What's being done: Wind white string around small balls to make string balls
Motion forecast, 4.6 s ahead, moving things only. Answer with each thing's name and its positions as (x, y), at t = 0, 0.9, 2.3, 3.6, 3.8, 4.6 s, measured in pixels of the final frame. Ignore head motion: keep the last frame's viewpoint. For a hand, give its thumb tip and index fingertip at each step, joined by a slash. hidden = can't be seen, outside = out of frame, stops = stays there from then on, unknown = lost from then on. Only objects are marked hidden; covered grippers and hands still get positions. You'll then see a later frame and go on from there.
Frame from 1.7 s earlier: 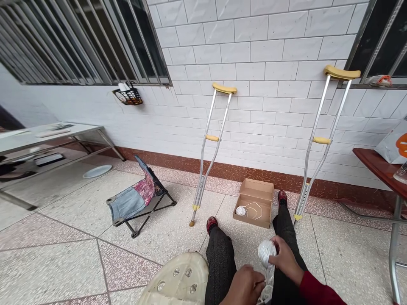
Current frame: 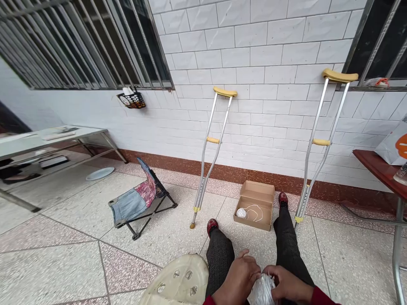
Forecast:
ball of white string: (262, 291) hidden (262, 256) (265, 275) stops
left hand: (261, 272)/(258, 285) (268, 296)/(256, 303) (263, 276)/(264, 296) (262, 273)/(258, 279) (262, 270)/(259, 277) (265, 263)/(265, 267)

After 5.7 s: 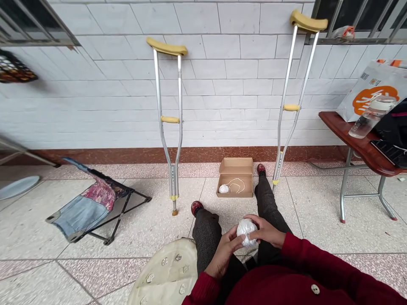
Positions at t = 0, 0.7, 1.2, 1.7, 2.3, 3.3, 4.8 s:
ball of white string: (247, 232) (239, 212) (240, 214) (236, 211) (228, 213) (230, 208) (236, 232)
length of white string: hidden hidden hidden hidden (245, 190) (242, 166) (237, 202)
left hand: (245, 233)/(247, 222) (240, 216)/(239, 204) (241, 220)/(239, 207) (234, 214)/(235, 205) (228, 217)/(228, 204) (229, 211)/(226, 204) (233, 231)/(237, 219)
right hand: (248, 237)/(243, 219) (246, 216)/(242, 200) (247, 214)/(242, 205) (244, 212)/(239, 200) (250, 191)/(250, 192) (245, 158)/(243, 159) (235, 202)/(238, 206)

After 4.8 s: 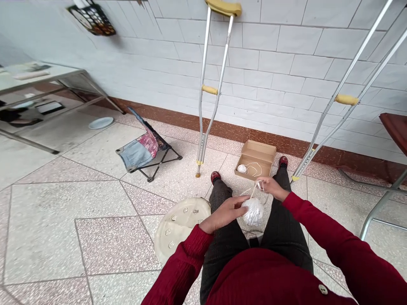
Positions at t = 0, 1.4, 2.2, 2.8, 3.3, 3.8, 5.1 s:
ball of white string: (252, 212) (225, 185) (246, 209) (218, 171) (249, 164) (260, 172) (260, 172)
length of white string: (257, 185) (262, 157) (262, 170) (273, 176) (286, 184) (264, 195) (274, 196)
left hand: (248, 210)/(254, 200) (220, 180)/(221, 175) (242, 206)/(245, 195) (219, 167)/(217, 166) (252, 157)/(251, 157) (257, 195)/(261, 202) (271, 197)/(276, 196)
right hand: (255, 184)/(256, 189) (262, 152)/(263, 151) (269, 159)/(268, 156) unknown

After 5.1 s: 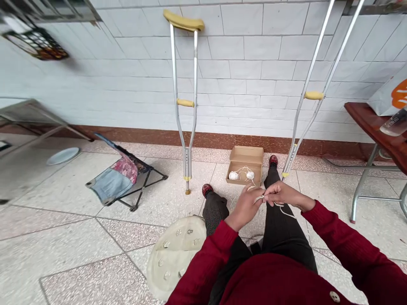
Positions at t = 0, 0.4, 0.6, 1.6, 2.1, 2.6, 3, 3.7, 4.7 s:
length of white string: (263, 197) (249, 196) (252, 196) (243, 189) (249, 187) (245, 186) (245, 189) (247, 193) (254, 204)
left hand: (261, 199)/(266, 197) (222, 184)/(226, 188) (221, 191)/(225, 191) (210, 174)/(214, 177) (247, 187)/(251, 188) (233, 180)/(238, 181) (229, 179)/(234, 181) (237, 194)/(239, 198) (252, 219)/(255, 230)
right hand: (263, 200)/(262, 204) (273, 210)/(270, 215) (274, 206)/(272, 210) (260, 202)/(258, 205) (252, 191)/(250, 194) (253, 195)/(250, 199) (253, 201)/(250, 203) (252, 199)/(246, 196) (256, 202)/(249, 199)

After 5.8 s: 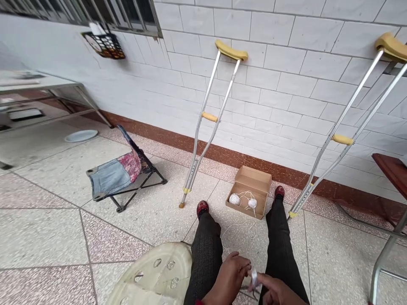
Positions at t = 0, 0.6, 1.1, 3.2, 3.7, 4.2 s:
length of white string: (254, 277) (263, 277) (266, 301) (259, 273) (267, 278) (259, 280)
left hand: (247, 266)/(248, 279) (257, 275)/(255, 292) (258, 283)/(256, 298) (260, 282)/(259, 287) (267, 277)/(262, 288) (255, 268)/(252, 282)
right hand: outside/(246, 280) outside/(259, 282) outside outside/(253, 276) outside/(263, 275) outside/(252, 282)

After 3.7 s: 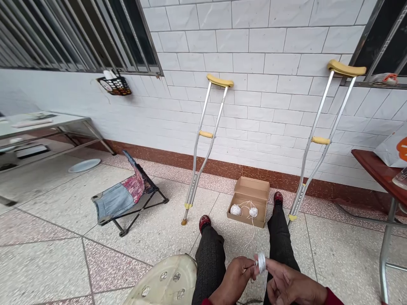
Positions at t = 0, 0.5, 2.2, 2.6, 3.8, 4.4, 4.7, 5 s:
length of white string: (261, 263) (256, 269) (265, 248) (256, 285) (267, 245) (265, 262) (266, 268) (260, 272)
left hand: (263, 264)/(259, 276) (253, 260)/(251, 274) (261, 284)/(257, 301) (250, 275)/(249, 292) (264, 277)/(262, 295) (265, 281)/(263, 299) (261, 269)/(260, 286) (258, 268)/(257, 284)
right hand: outside/(257, 260) outside/(249, 270) (272, 304)/(256, 257) outside/(249, 288) (276, 296)/(262, 256) outside/(260, 270) outside/(261, 272) outside/(256, 278)

